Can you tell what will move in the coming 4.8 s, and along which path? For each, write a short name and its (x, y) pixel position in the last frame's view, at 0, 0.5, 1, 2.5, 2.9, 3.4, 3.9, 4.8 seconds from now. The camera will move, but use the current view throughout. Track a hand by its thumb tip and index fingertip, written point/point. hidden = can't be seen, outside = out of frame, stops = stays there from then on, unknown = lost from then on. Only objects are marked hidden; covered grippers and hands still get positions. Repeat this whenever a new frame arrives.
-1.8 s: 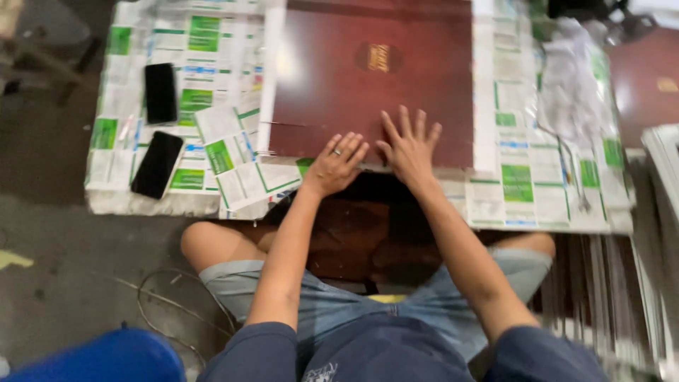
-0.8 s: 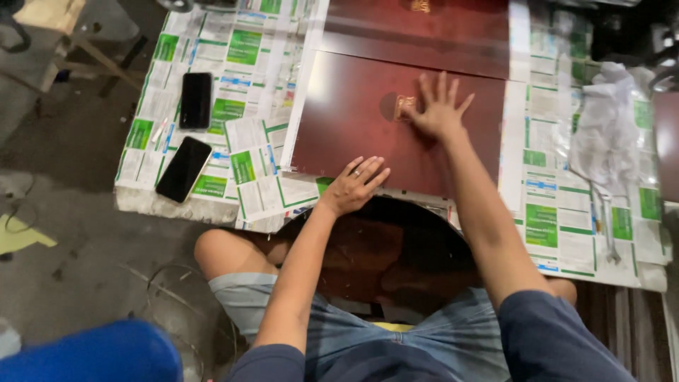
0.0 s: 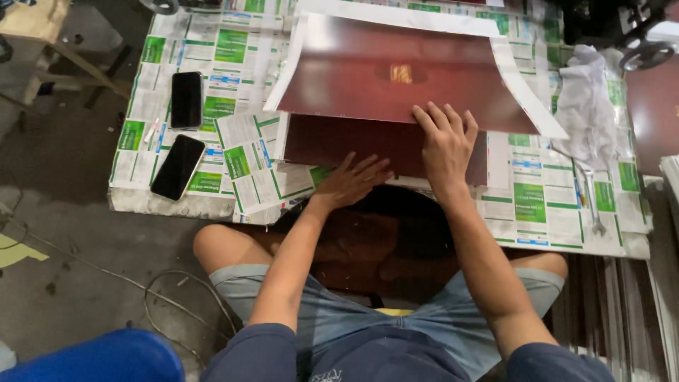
glossy maroon printed sheet: (400, 73) (394, 52) outside hidden hidden hidden hidden hidden
glossy maroon printed sheet: (377, 141) (377, 141) (377, 141) (393, 51) outside outside outside hidden
glossy maroon printed sheet: hidden hidden hidden (386, 96) (386, 96) (386, 96) (396, 85) (396, 20)
left hand: (367, 181)/(391, 173) (372, 193)/(387, 160) (372, 192)/(388, 161) (365, 174)/(371, 153) (364, 168)/(371, 147) (362, 166)/(368, 148) (364, 174)/(385, 168) (363, 173)/(381, 159)
right hand: (426, 135)/(411, 116) (390, 150)/(404, 120) (392, 92)/(411, 62) (385, 149)/(401, 118) (389, 89)/(406, 62) (381, 162)/(391, 130) (430, 134)/(415, 119) (386, 106)/(401, 76)

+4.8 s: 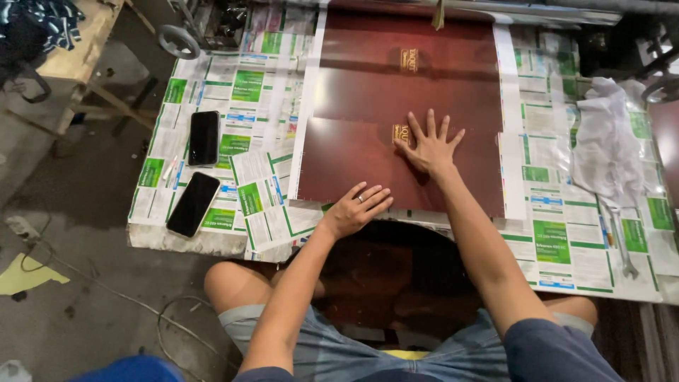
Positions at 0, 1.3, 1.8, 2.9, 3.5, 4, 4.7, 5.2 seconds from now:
glossy maroon printed sheet: (397, 154) (407, 123) (402, 103) (419, 43) hidden hidden hidden hidden
glossy maroon printed sheet: hidden (389, 171) (389, 171) (389, 171) (410, 120) (408, 95) (418, 33) (419, 39)
left hand: (372, 211)/(390, 198) (375, 209)/(394, 204) (373, 209)/(388, 196) (371, 206)/(390, 195) (390, 228)/(409, 210) (383, 219)/(398, 195) (385, 215)/(399, 192) (384, 205)/(388, 182)
right hand: (396, 142)/(411, 113) (438, 172)/(426, 157) (399, 198)/(410, 169) (399, 216)/(411, 180) (448, 175)/(427, 157) (400, 192)/(414, 160) (401, 131)/(423, 100) (422, 207)/(413, 181)

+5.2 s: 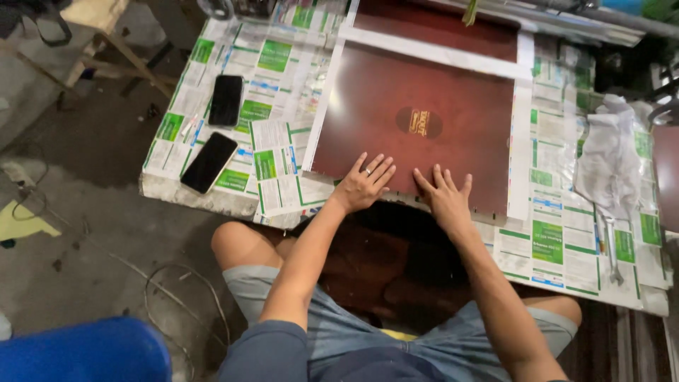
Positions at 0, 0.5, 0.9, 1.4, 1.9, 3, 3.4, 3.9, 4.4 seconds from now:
glossy maroon printed sheet: (418, 122) (429, 93) (432, 84) (429, 66) (430, 25) (417, 10) hidden hidden hidden
glossy maroon printed sheet: hidden (402, 158) (402, 158) (402, 158) (402, 158) (413, 109) (419, 92) (434, 57) (450, 24)
left hand: (386, 188)/(392, 166) (385, 197)/(405, 185) (387, 188)/(401, 174) (383, 187)/(399, 172) (381, 180)/(397, 166) (387, 192)/(406, 181) (383, 183)/(395, 171) (383, 187)/(387, 166) (381, 185)/(387, 164)
right hand: (423, 193)/(417, 167) (471, 154)/(454, 128) (427, 162)/(433, 139) (416, 156)/(429, 130) (414, 116)/(431, 89) (459, 158)/(442, 138) (412, 178)/(423, 153) (415, 142)/(429, 119) (414, 118)/(432, 95)

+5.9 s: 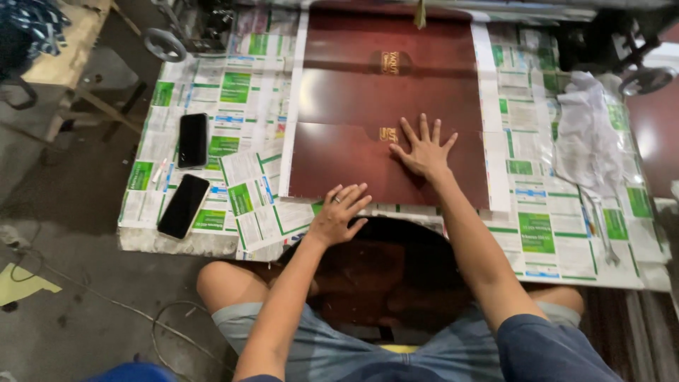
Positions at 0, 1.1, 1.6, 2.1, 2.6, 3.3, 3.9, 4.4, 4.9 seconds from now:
glossy maroon printed sheet: (384, 157) (386, 127) (385, 110) (388, 58) (396, 48) hidden hidden hidden hidden
glossy maroon printed sheet: hidden (381, 164) (381, 164) (381, 164) (381, 164) (390, 109) (387, 71) (395, 54) (395, 54)
glossy maroon printed sheet: hidden hidden hidden hidden hidden hidden (361, 152) (361, 152) (382, 157)
left hand: (364, 220)/(369, 197) (357, 180)/(368, 166) (359, 200)/(366, 187) (352, 195)/(365, 182) (356, 199)/(362, 184) (355, 210)/(363, 189) (355, 211)/(361, 191) (344, 204)/(358, 187) (341, 201)/(359, 189)
right hand: (390, 148)/(404, 118) (423, 178)/(403, 165) (383, 198)/(393, 167) (386, 145)/(399, 114) (375, 175)/(392, 138) (398, 186)/(397, 164) (382, 162)/(396, 131) (379, 144)/(398, 114) (401, 196)/(389, 182)

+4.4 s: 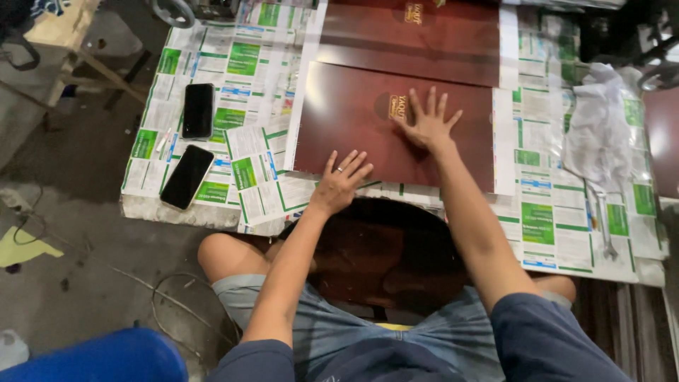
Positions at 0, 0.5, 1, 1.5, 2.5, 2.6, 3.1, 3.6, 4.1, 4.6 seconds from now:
glossy maroon printed sheet: (396, 109) (409, 128) (414, 96) (406, 44) hidden hidden hidden hidden hidden hidden
glossy maroon printed sheet: hidden hidden hidden (393, 139) (402, 108) (402, 98) (406, 94) (403, 94) (411, 46) (409, 34)
left hand: (356, 181)/(370, 165) (353, 179)/(372, 166) (373, 195)/(384, 171) (373, 194)/(382, 168) (361, 175)/(375, 159) (363, 177)/(379, 164) (372, 194)/(381, 172) (373, 195)/(380, 173) (369, 184)/(376, 162) (358, 169)/(368, 154)
right hand: (392, 123)/(412, 92) (413, 175)/(401, 160) (405, 169)/(410, 145) (399, 133)/(417, 101) (419, 170)/(404, 152) (424, 161)/(408, 148) (418, 165)/(409, 153) (397, 179)/(411, 151) (398, 127)/(418, 98) (385, 148)/(405, 110)

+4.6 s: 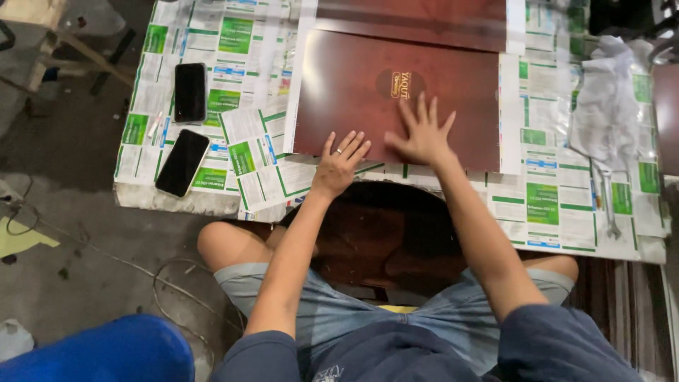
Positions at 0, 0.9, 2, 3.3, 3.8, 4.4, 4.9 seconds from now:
glossy maroon printed sheet: (400, 87) (409, 77) (413, 22) hidden hidden hidden hidden
glossy maroon printed sheet: hidden hidden (402, 92) (404, 85) (409, 59) (416, 60) hidden
glossy maroon printed sheet: hidden hidden hidden (391, 150) (391, 150) (391, 150) (406, 98)
left hand: (357, 159)/(368, 143) (372, 190)/(386, 161) (360, 161)/(371, 144) (371, 190)/(382, 158) (372, 193)/(382, 161) (375, 183)/(380, 155) (368, 164)/(371, 147)
right hand: (386, 136)/(406, 97) (402, 162)/(412, 135) (391, 122)/(413, 86) (421, 150)/(413, 139) (401, 146)/(416, 116) (398, 102)/(419, 70) (415, 170)/(409, 138)

